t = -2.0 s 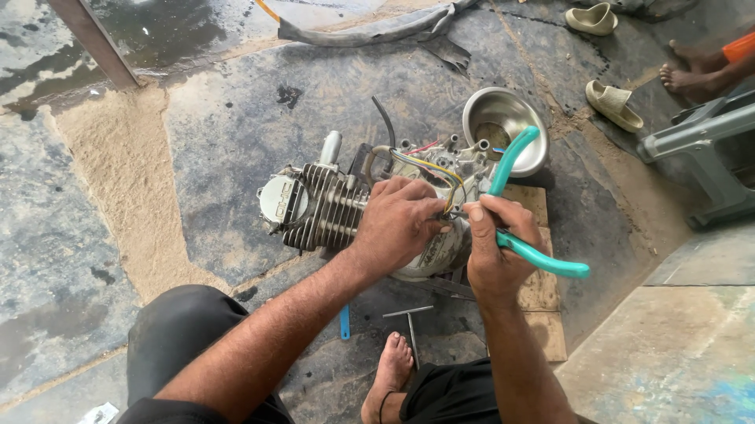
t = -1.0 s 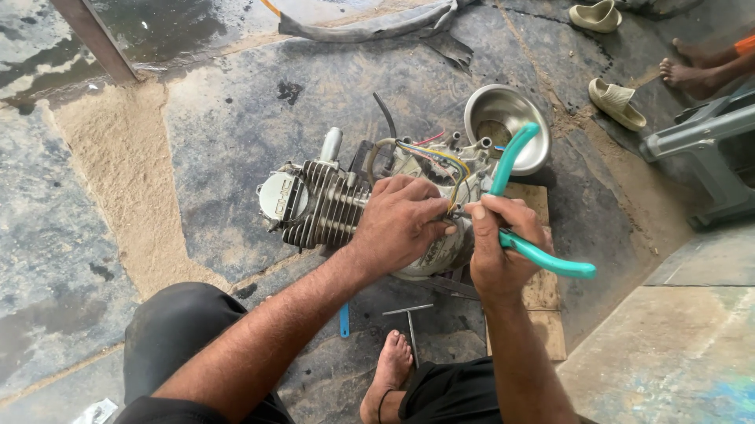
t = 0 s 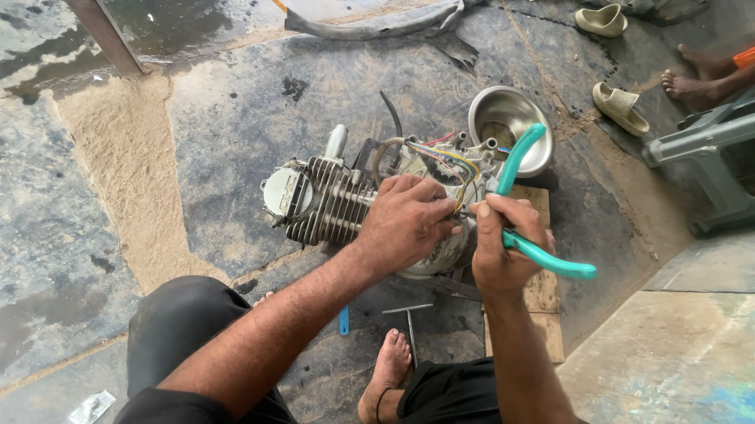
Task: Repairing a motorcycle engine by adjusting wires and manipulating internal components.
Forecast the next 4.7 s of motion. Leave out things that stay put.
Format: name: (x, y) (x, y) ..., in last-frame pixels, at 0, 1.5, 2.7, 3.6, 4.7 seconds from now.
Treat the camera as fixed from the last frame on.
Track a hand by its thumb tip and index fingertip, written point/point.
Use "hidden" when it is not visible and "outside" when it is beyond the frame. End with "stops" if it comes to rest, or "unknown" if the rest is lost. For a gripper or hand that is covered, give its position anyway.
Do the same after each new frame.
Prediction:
teal-handled long-nose pliers: (500, 217) (525, 212) (508, 225) (498, 216) (485, 212)
multicoloured wire bundle with connector: (453, 159) (439, 159) (442, 176) (445, 169) (448, 159)
left hand: (459, 233)/(452, 210) (442, 216)/(451, 189) (446, 225)/(457, 200) (447, 227)/(458, 198) (450, 227)/(445, 214)
right hand: (485, 203)/(494, 195) (519, 199)/(526, 190) (499, 217)/(509, 208) (484, 200)/(493, 194) (469, 206)/(478, 203)

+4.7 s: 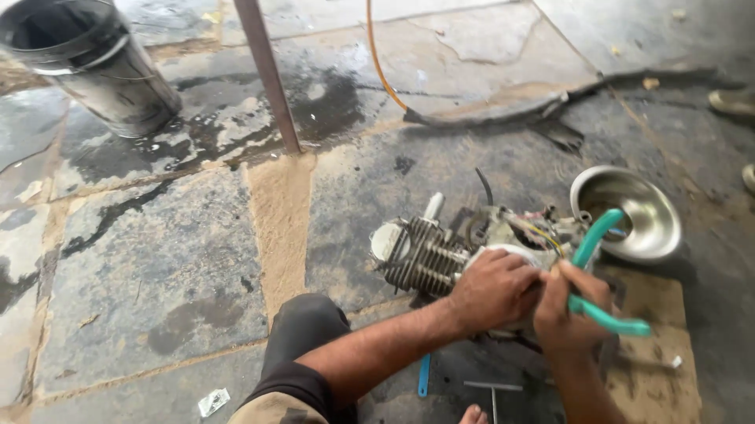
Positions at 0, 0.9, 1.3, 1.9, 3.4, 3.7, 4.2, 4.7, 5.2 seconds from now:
teal-handled long-nose pliers: (576, 285) (611, 300) (617, 307) (669, 304) (658, 299) (637, 294) (620, 293) (613, 292) (612, 293)
multicoloured wire bundle with connector: (540, 233) (545, 242) (549, 249) (534, 226) (530, 218) (532, 223) (538, 225) (536, 230) (535, 237)
left hand: (539, 295)/(535, 282) (543, 292)/(544, 280) (551, 297)/(549, 285) (559, 292)/(565, 269) (542, 280)/(543, 262) (547, 278)/(548, 261) (548, 288)/(549, 264) (553, 287)/(549, 268) (545, 283)/(546, 261)
right hand: (559, 277)/(568, 276) (596, 291)/(597, 281) (606, 292)/(605, 291) (687, 293)/(681, 280) (637, 292)/(660, 282) (615, 294)/(642, 279) (595, 290)/(624, 273) (589, 289)/(615, 273) (586, 292)/(613, 274)

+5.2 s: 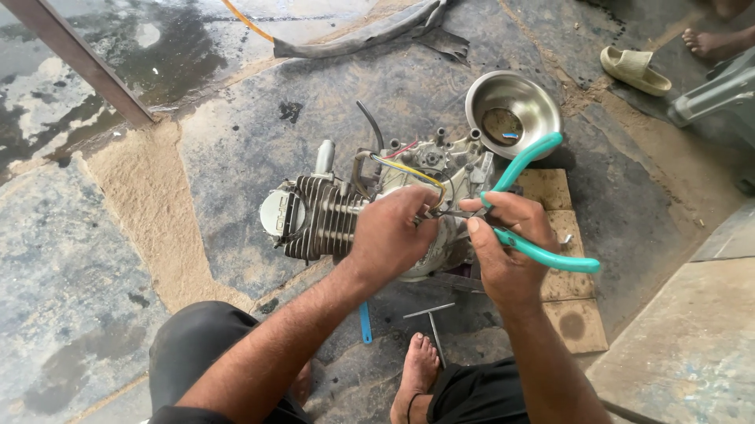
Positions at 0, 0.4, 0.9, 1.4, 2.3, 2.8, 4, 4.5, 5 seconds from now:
teal-handled long-nose pliers: (497, 217) (492, 222) (488, 225) (488, 231) (461, 212) (582, 181) (571, 173) (617, 299) (639, 243)
multicoloured wire bundle with connector: (415, 172) (417, 174) (420, 169) (425, 169) (399, 166) (409, 159) (406, 151) (398, 158) (395, 149)
left hand: (436, 219)/(432, 197) (433, 225)/(431, 201) (431, 224)/(431, 199) (429, 224)/(431, 200) (423, 226)/(428, 213) (435, 225)/(426, 208) (441, 238)/(425, 205) (421, 237)/(418, 214) (409, 221)/(408, 198)
right hand: (473, 222)/(494, 197) (473, 223)/(492, 200) (465, 229)/(483, 210) (465, 232)/(483, 216) (445, 214)/(449, 192) (597, 177)/(595, 167) (593, 149)/(581, 148) (634, 279)/(595, 263) (662, 219)/(642, 212)

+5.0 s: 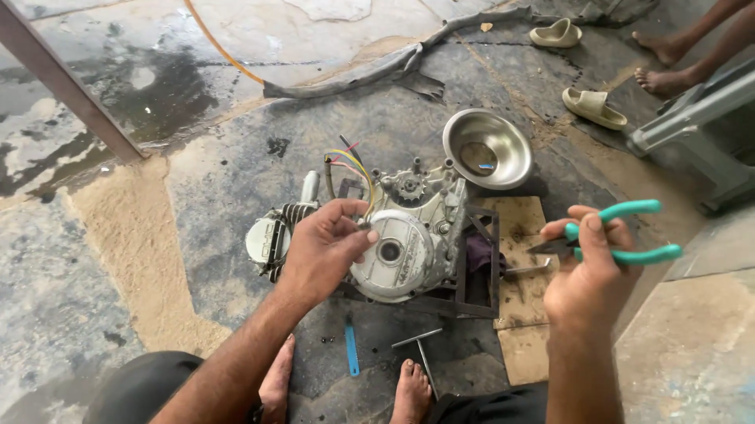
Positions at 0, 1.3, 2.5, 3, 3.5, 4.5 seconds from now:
teal-handled long-nose pliers: (578, 243) (476, 225) (474, 211) (479, 214) (478, 212) (516, 131)
multicoloured wire bundle with connector: (357, 168) (380, 195) (363, 213) (354, 228) (350, 232) (355, 226)
left hand: (374, 234)/(372, 214) (432, 249)/(433, 256) (415, 213)/(405, 212) (415, 214)/(404, 214) (413, 218)/(402, 217) (418, 213)/(405, 208)
right hand: (593, 218)/(578, 215) (505, 202)/(489, 188) (486, 236)/(485, 200) (493, 244)/(502, 191) (497, 215)/(503, 207) (534, 116)/(540, 120)

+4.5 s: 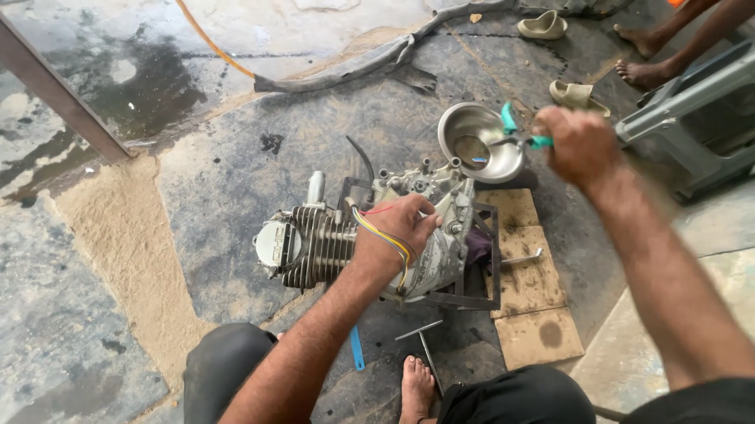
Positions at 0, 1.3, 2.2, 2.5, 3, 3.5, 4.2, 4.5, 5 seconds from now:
teal-handled long-nose pliers: (525, 137) (577, 204) (553, 175) (438, 177) (442, 175) (425, 177) (421, 175) (422, 173) (397, 163)
multicoloured wire bundle with connector: (387, 238) (320, 272) (356, 287) stops
left hand: (440, 221)/(426, 215) (414, 251)/(406, 257) (357, 171)/(349, 169) (370, 168)/(365, 168) (374, 176)/(371, 177) (374, 185)/(368, 183) (365, 170)/(357, 172) (367, 169)/(354, 164) (368, 170)/(357, 170)
right hand: (544, 123)/(548, 126) (569, 215)/(570, 193) (515, 204)/(518, 174) (463, 177)/(453, 158) (468, 176)/(447, 151) (448, 166)/(424, 144) (429, 173)/(427, 160) (436, 160)/(427, 154) (398, 138)/(381, 133)

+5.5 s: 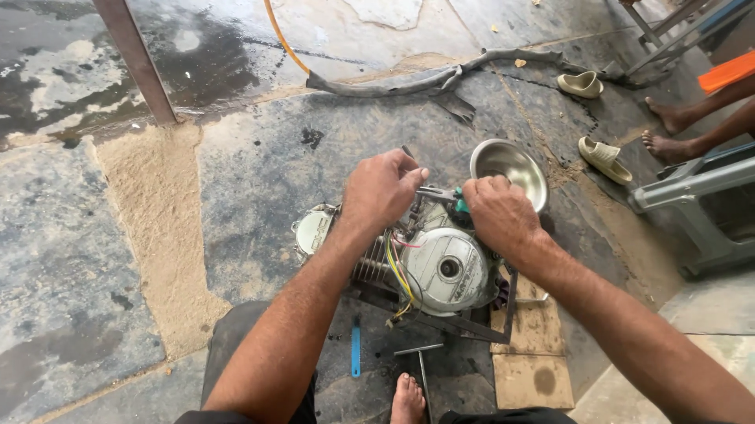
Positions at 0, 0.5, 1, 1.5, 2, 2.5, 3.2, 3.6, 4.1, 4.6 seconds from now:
teal-handled long-nose pliers: (460, 199) (467, 194) (469, 204) (473, 201) (476, 196) (472, 181) (556, 129) (573, 277) (558, 287) (523, 295)
left hand: (425, 172)/(412, 171) (421, 188)/(412, 189) (420, 187)/(411, 190) (415, 181)/(407, 190) (416, 179)/(407, 185) (416, 177)/(406, 182) (426, 194)/(431, 181) (431, 195)/(430, 192) (441, 191)/(429, 184) (443, 185)/(411, 193)
right hand: (477, 205)/(478, 191) (488, 208)/(474, 182) (494, 201)/(493, 187) (488, 206)/(492, 199) (493, 201)/(489, 189) (483, 175)/(476, 165) (554, 113)/(561, 101) (565, 264)/(547, 270) (542, 284)/(527, 287) (505, 304)/(506, 290)

